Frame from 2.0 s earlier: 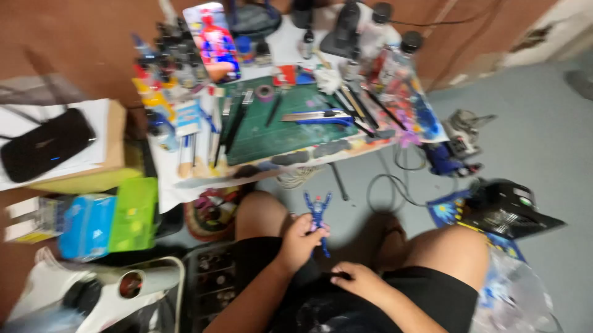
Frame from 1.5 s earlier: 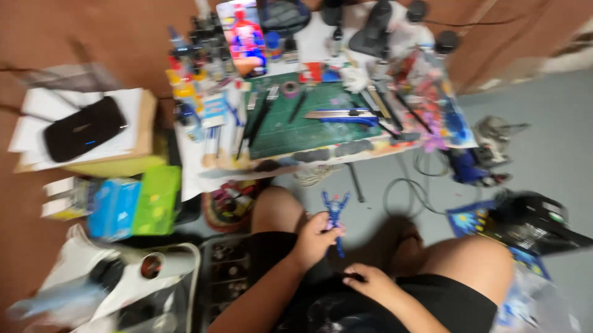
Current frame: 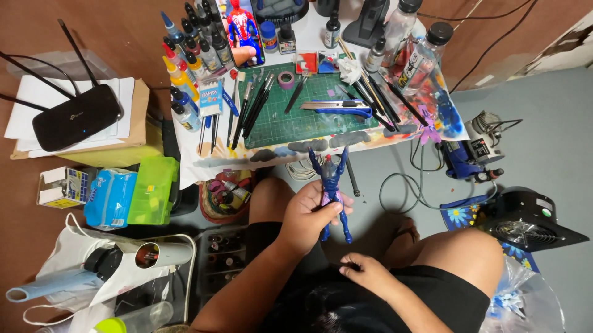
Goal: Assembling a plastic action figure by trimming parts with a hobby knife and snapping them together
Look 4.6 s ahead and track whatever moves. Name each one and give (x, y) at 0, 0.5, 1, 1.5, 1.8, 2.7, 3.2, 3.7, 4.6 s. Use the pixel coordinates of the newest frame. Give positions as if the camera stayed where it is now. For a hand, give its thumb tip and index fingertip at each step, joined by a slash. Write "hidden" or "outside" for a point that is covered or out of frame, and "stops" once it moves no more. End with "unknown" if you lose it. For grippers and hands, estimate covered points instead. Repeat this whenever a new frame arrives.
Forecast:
blue action figure: (331, 189) (336, 192) (326, 187) (352, 232) (378, 243) (391, 243) (289, 172) (261, 104) (259, 100)
left hand: (339, 204)/(342, 197) (344, 207)/(344, 199) (335, 202)/(337, 196) (353, 244)/(357, 233) (383, 252)/(384, 252) (393, 257)/(404, 252) (300, 182)/(302, 178) (273, 113)/(270, 105) (264, 110)/(264, 106)
right hand: (342, 269)/(342, 267) (343, 270)/(341, 265) (344, 269)/(342, 264) (346, 252)/(348, 252) (345, 218)/(347, 216) (368, 193)/(374, 192) (385, 185)/(375, 193) (416, 275)/(405, 256) (349, 112)/(346, 86)

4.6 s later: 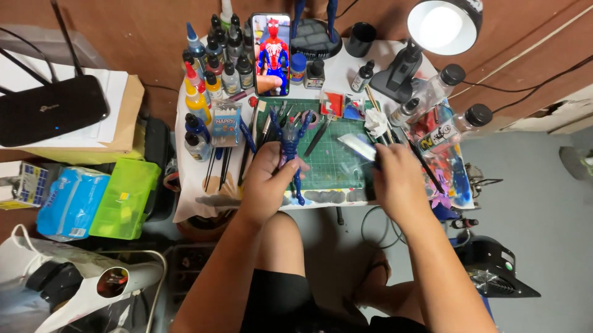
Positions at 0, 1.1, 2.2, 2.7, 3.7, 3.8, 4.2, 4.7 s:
blue and silver utility knife: (366, 152) (405, 178) (395, 168) (381, 144) (372, 117) (375, 122) (379, 125) (388, 125)
right hand: (375, 170)/(379, 146) (420, 201)/(417, 181) (403, 190)/(419, 174) (386, 158)/(397, 140) (380, 133)/(386, 115) (383, 139)/(390, 120) (388, 144)/(394, 125) (398, 142)/(401, 125)

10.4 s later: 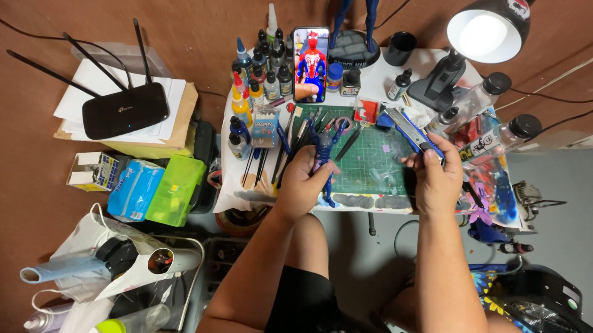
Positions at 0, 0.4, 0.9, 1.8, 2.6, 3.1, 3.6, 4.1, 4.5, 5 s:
blue action figure: (323, 154) (313, 151) (310, 144) (305, 129) (302, 146) stops
blue and silver utility knife: (415, 134) (419, 133) (438, 159) (422, 164) stops
purple masking tape roll: (343, 124) (343, 124) (343, 124) (343, 124) (377, 204) (388, 213) (385, 215) (380, 220) (372, 212) (346, 166)
left hand: (328, 165)/(328, 161) (321, 161)/(321, 154) (317, 152)/(307, 143) (306, 138)/(294, 134) (378, 218)/(384, 205) (406, 243)/(402, 229) (401, 242)/(395, 230) (394, 245)/(390, 231) (383, 232)/(370, 222) (359, 168)/(342, 174)
right hand: (430, 150)/(433, 134) (432, 149)/(436, 133) (445, 174)/(458, 159) (370, 146)/(372, 140) (390, 209)/(382, 214) (396, 228)/(404, 210) (388, 228)/(398, 222) (394, 226)/(393, 227) (392, 214)/(389, 220) (386, 156)/(387, 157)

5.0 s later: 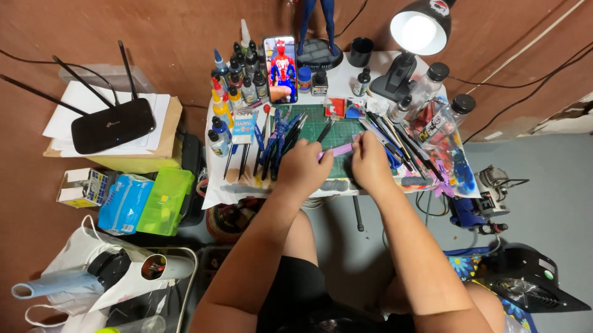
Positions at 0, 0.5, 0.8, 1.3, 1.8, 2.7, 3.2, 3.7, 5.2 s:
blue and silver utility knife: (384, 146) (384, 146) (384, 146) (384, 146) (384, 146) (374, 140) (379, 149) (339, 165) (353, 132)
purple masking tape roll: (322, 156) (320, 158) hidden hidden hidden hidden hidden (315, 160) (302, 139)
left hand: (331, 154)/(317, 161) (324, 155)/(312, 161) (322, 156)/(304, 159) (328, 157)/(299, 151) (326, 155)/(302, 153) (315, 166)/(317, 160) (308, 165)/(314, 158) (311, 163)/(309, 158) (299, 139)/(301, 138)
right hand: (356, 144)/(357, 144) (357, 145)/(359, 145) (360, 146)/(360, 144) (345, 162)/(338, 152) (330, 172)/(336, 150) (380, 159)/(388, 143) (379, 164)/(388, 149) (344, 184)/(343, 167) (353, 150)/(363, 131)

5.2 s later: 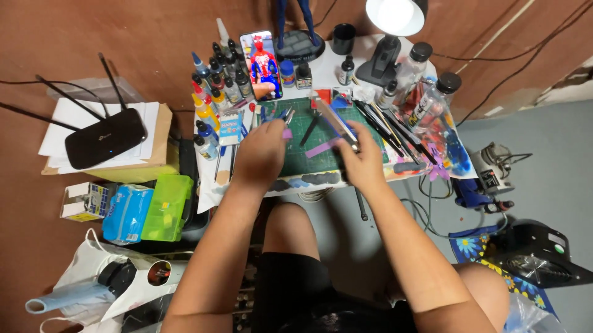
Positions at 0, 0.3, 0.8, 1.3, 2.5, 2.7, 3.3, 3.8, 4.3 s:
blue and silver utility knife: (335, 122) (362, 113) (367, 110) (333, 161) (330, 163) (337, 162) (386, 141) (384, 148) (343, 160)
purple masking tape roll: (285, 134) (294, 92) (293, 94) stops
left hand: (282, 134)/(284, 133) (290, 99)/(288, 95) (296, 87)/(298, 87) (310, 183)/(304, 167) stops
right hand: (340, 140)/(348, 120) (362, 128)/(370, 113) (370, 126)/(375, 113) (342, 171)/(345, 154) (338, 175)/(339, 158) (345, 175)/(348, 157) (395, 155)/(394, 148) (394, 162)/(394, 153) (352, 173)/(354, 155)

